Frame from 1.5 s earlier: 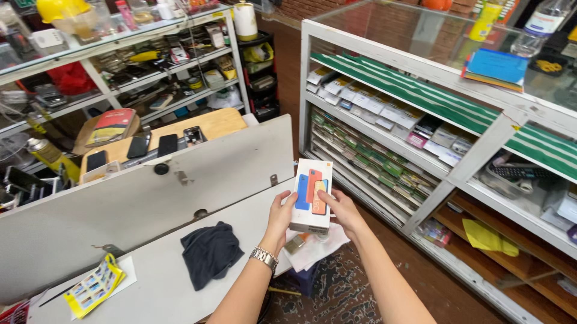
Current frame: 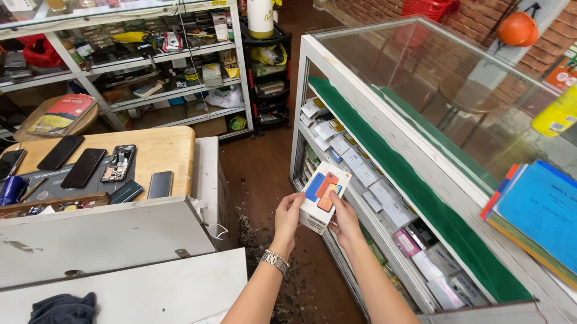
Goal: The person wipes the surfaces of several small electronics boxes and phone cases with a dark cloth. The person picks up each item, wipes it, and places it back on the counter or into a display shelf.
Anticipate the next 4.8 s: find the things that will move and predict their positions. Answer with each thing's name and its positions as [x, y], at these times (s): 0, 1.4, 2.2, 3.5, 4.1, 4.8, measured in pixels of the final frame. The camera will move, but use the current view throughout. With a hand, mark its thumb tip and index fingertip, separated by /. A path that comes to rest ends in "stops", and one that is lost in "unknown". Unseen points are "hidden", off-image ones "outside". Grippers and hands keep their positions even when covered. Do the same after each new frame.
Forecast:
white smartphone box with blue and orange phones pictured: [323, 195] [300, 100] [306, 96] [335, 86] hidden hidden
left hand: [301, 195]/[303, 195] [302, 104]/[296, 107] [289, 108]/[290, 111] [237, 176]/[241, 174] outside/[102, 317] outside
right hand: [332, 192]/[326, 195] [313, 110]/[318, 110] [308, 113]/[320, 118] [251, 170]/[248, 167] [125, 289]/[126, 280] outside

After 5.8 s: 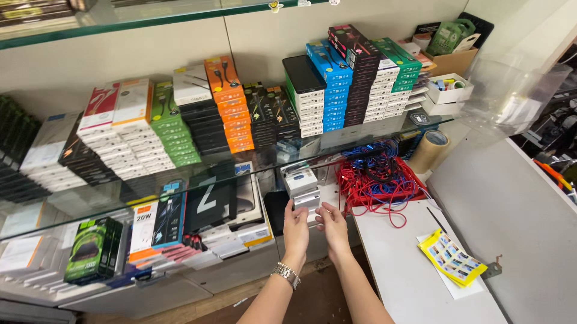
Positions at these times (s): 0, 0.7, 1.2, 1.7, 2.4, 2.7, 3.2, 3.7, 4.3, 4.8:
white box with blue device picture and teal corner: [299, 179] [297, 178] [296, 173] [298, 178] [295, 189] [303, 191] [298, 183] [313, 184] [448, 290] outside
white box with blue device picture and teal corner: [305, 193] [305, 193] [305, 193] [305, 193] [301, 202] [307, 204] [301, 195] [315, 198] [437, 311] outside
left hand: [304, 210]/[292, 200] [293, 185]/[289, 176] [343, 169]/[338, 156] [277, 180]/[272, 182] [274, 192]/[284, 198] [283, 189]/[292, 196] [274, 178]/[290, 183] [293, 178]/[303, 183] [428, 255]/[433, 268] outside
right hand: [323, 210]/[322, 204] [318, 180]/[319, 185] [356, 167]/[359, 168] [352, 174]/[344, 179] [318, 187]/[317, 196] [322, 189]/[320, 200] [318, 178]/[308, 186] [330, 176]/[316, 182] [480, 302]/[453, 290] outside

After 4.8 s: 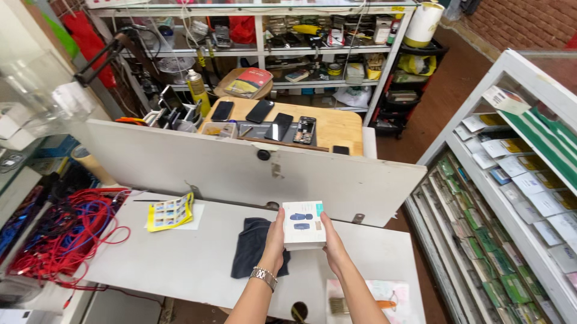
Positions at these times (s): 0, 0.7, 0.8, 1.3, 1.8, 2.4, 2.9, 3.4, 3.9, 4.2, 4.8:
white box with blue device picture and teal corner: [304, 223] [347, 234] [348, 236] [358, 220] stops
white box with blue device picture and teal corner: [305, 246] [344, 255] [346, 257] [356, 241] stops
white earbuds box with round sticker: outside outside outside outside outside outside [24, 321] [34, 314] [25, 306] [81, 263] [307, 223]
white earbuds box with gold sticker: outside outside outside outside outside hidden hidden [64, 321] [63, 315] [109, 280] [304, 244]
white earbuds box with gold sticker and black label: outside outside outside outside outside hidden hidden [68, 323] [67, 318] [112, 285] [302, 251]
left hand: [280, 210]/[292, 218] [328, 219]/[329, 228] [329, 220]/[328, 228] [281, 211]/[286, 211] [122, 265]/[133, 260] outside outside outside outside/[50, 316] [74, 279]/[101, 272] [290, 216]/[301, 225]
right hand: [323, 215]/[315, 218] [361, 231]/[350, 235] [361, 230]/[352, 232] [303, 207]/[303, 201] [152, 250]/[155, 244] [61, 293]/[87, 283] [40, 304]/[67, 303] [53, 297]/[78, 299] [49, 287]/[73, 294] [106, 252]/[120, 261] [323, 225]/[320, 232]

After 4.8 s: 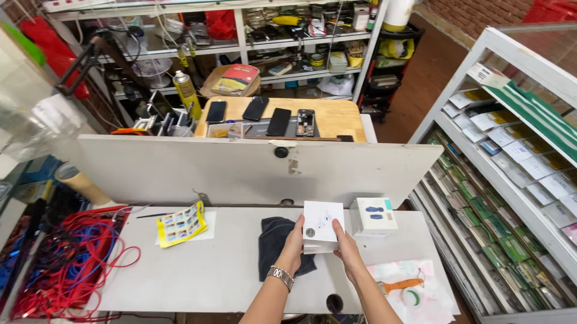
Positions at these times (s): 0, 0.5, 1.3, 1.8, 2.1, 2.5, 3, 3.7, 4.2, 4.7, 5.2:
dark cloth: [279, 247] [279, 247] [314, 240] [362, 229] [326, 213] [351, 214] [351, 213] [333, 212] [359, 225] [354, 226] [338, 220]
white earbuds box with round sticker: [323, 221] [330, 213] [326, 199] [321, 211] [310, 225] [317, 224] [319, 210] [306, 209] [285, 234] [276, 233] [276, 233]
white earbuds box with gold sticker: [320, 243] [332, 227] [327, 219] [320, 210] [320, 210] [320, 210] [320, 210] [320, 210] [320, 210] [325, 199] [332, 171]
white earbuds box with gold sticker and black label: [319, 250] [325, 240] hidden hidden hidden hidden hidden hidden [323, 219] stops
left hand: [301, 216]/[312, 223] [306, 215]/[309, 222] [315, 200]/[306, 201] [318, 224]/[301, 205] [307, 211]/[316, 213] [318, 235]/[319, 205] [311, 210]/[311, 199] [297, 205]/[303, 205] [280, 228]/[268, 223] [313, 241]/[306, 195] [320, 237]/[307, 180]
right hand: [337, 222]/[332, 228] [333, 220]/[339, 228] [318, 220]/[325, 211] [380, 217]/[381, 216] [307, 218]/[322, 198] [346, 199]/[355, 192] [359, 195]/[363, 194] [330, 205]/[345, 200] [367, 211]/[374, 214] [364, 215]/[370, 215] [337, 201]/[342, 197]

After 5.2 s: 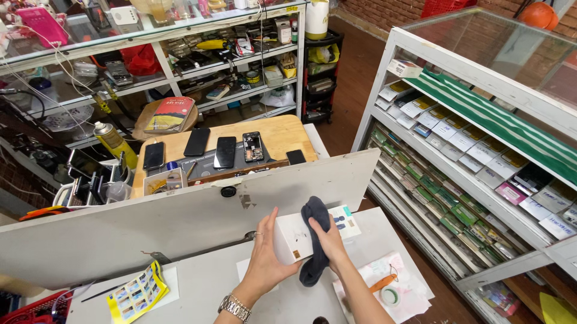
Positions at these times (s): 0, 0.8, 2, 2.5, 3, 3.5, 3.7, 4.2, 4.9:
dark cloth: [315, 238] [305, 236] [313, 227] [311, 224] [323, 229] [313, 220] [309, 222] [316, 218] [330, 218]
white earbuds box with gold sticker: [294, 238] [290, 260] [289, 236] [300, 253] [266, 257] [261, 272] [264, 278] [256, 274] [256, 274]
white earbuds box with gold sticker and black label: [298, 249] [298, 249] [298, 249] [298, 249] [298, 249] [298, 249] [298, 249] [298, 249] [300, 232]
left hand: [300, 265]/[274, 209] [297, 244]/[288, 214] [286, 222]/[293, 222] [291, 222]/[295, 223] [257, 236]/[247, 240] [253, 261]/[240, 260] [256, 266]/[245, 264] [256, 255]/[236, 242] [307, 262]/[287, 225]
right hand: [309, 220]/[312, 213] [294, 226]/[307, 204] [308, 216]/[322, 202] [301, 224]/[314, 202] [313, 221]/[326, 205] [302, 215]/[314, 198] [298, 216]/[308, 200] [305, 209]/[313, 196] [326, 203]/[328, 197]

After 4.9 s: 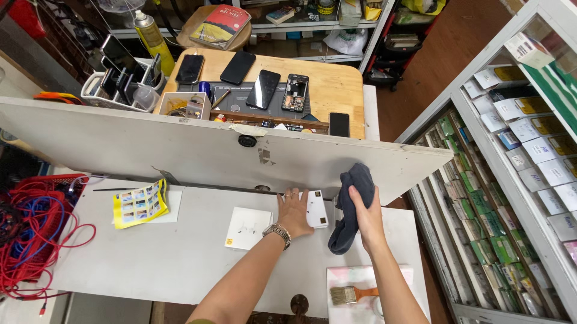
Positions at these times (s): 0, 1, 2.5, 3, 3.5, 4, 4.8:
dark cloth: [352, 204] [296, 206] [289, 249] [330, 237] [393, 256] [379, 234] [335, 223]
white box with blue device picture and teal corner: [365, 221] [365, 221] [365, 221] [365, 221] [365, 221] [370, 211] [303, 253]
white earbuds box with gold sticker and black label: [311, 210] [261, 225] [278, 238] [248, 217] stops
left hand: [311, 233]/[305, 189] [274, 190]/[292, 191] [297, 213]/[275, 186] [265, 200]/[238, 187] [342, 205]/[327, 195] [343, 205]/[336, 187] [303, 194]/[323, 195]
right hand: [353, 188]/[359, 180] [284, 211]/[307, 191] [319, 214]/[296, 207] [351, 214]/[334, 220] [433, 250]/[410, 237] [397, 221]/[389, 219] [318, 217]/[337, 206]

